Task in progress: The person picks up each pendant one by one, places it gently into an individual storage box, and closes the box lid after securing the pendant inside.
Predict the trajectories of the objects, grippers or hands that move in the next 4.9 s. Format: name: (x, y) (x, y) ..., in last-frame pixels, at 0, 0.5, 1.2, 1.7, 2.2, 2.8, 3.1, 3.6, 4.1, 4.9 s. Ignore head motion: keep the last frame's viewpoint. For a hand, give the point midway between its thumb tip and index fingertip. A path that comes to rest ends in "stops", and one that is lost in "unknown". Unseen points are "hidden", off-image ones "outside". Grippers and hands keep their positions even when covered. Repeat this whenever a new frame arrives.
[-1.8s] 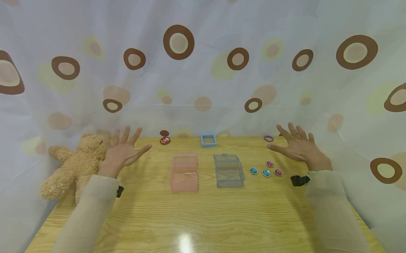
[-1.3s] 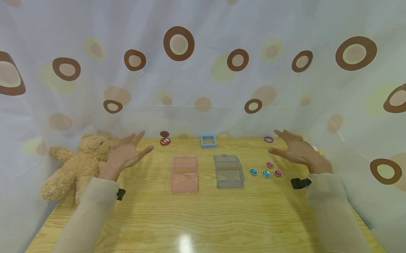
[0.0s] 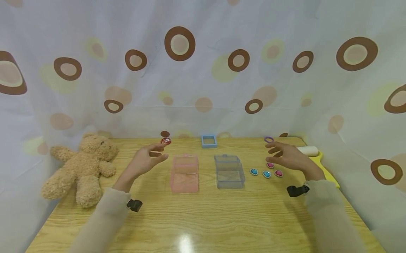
left hand: (173, 150) (184, 154) (201, 161) (213, 167) (221, 171) (224, 173) stops
right hand: (267, 151) (263, 158) (260, 162) (258, 165) (257, 168) (256, 170) (255, 171) (255, 172) (255, 173) (253, 169)

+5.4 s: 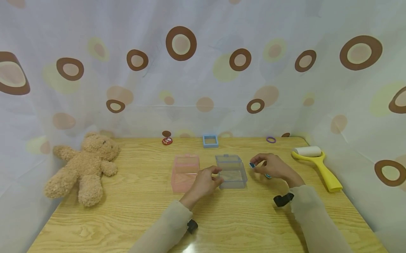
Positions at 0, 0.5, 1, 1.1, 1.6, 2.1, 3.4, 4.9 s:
blue heart pendant: (252, 165) (246, 163) (239, 167) (237, 167) (234, 173) (234, 176) stops
right hand: (254, 165) (248, 163) (241, 166) (239, 167) (237, 172) (237, 174) (239, 170) (265, 165)

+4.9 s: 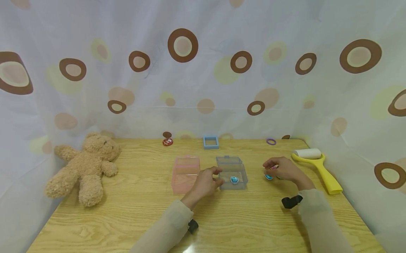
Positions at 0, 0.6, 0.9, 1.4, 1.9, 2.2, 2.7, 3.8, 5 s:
blue heart pendant: (269, 176) (269, 175) (269, 176) (268, 176) (266, 176) (264, 176) (264, 177) (262, 177) (258, 169)
right hand: (266, 167) (268, 173) (269, 175) (268, 176) (266, 175) (265, 174) (264, 175) (263, 175) (261, 170)

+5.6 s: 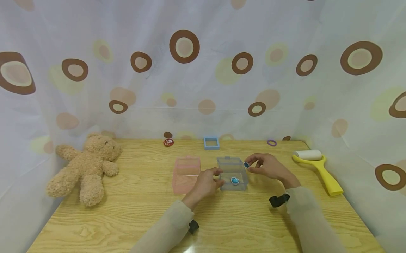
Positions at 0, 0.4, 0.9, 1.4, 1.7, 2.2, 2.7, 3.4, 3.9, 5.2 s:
blue heart pendant: (246, 165) (238, 167) (234, 174) (233, 177) (225, 180) stops
left hand: (228, 175) (228, 174) (228, 174) (228, 174) (227, 175) (226, 173) (216, 171) (199, 168) (185, 168) (183, 176)
right hand: (249, 165) (242, 167) (237, 173) (237, 176) (236, 175) (239, 171) (246, 164) (256, 159) (264, 158) (273, 165)

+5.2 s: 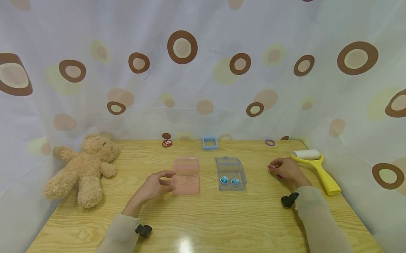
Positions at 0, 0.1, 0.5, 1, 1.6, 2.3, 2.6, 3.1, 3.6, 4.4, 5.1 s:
pink heart pendant: (271, 167) (271, 167) (271, 167) (268, 164) (260, 160) (246, 159) (238, 161) (226, 163) (214, 167) (196, 174) (189, 181)
right hand: (271, 165) (271, 166) (271, 166) (268, 163) (261, 160) (247, 160) (240, 162) (229, 163) (217, 167) (200, 174) (194, 180)

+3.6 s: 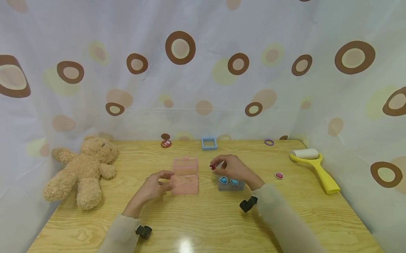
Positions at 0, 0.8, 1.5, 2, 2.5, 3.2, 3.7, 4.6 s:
pink heart pendant: (213, 167) (195, 175) (188, 181) (188, 184) (192, 186) stops
right hand: (216, 167) (199, 174) (193, 180) (193, 182) (194, 179) (203, 169) (215, 164) (241, 160)

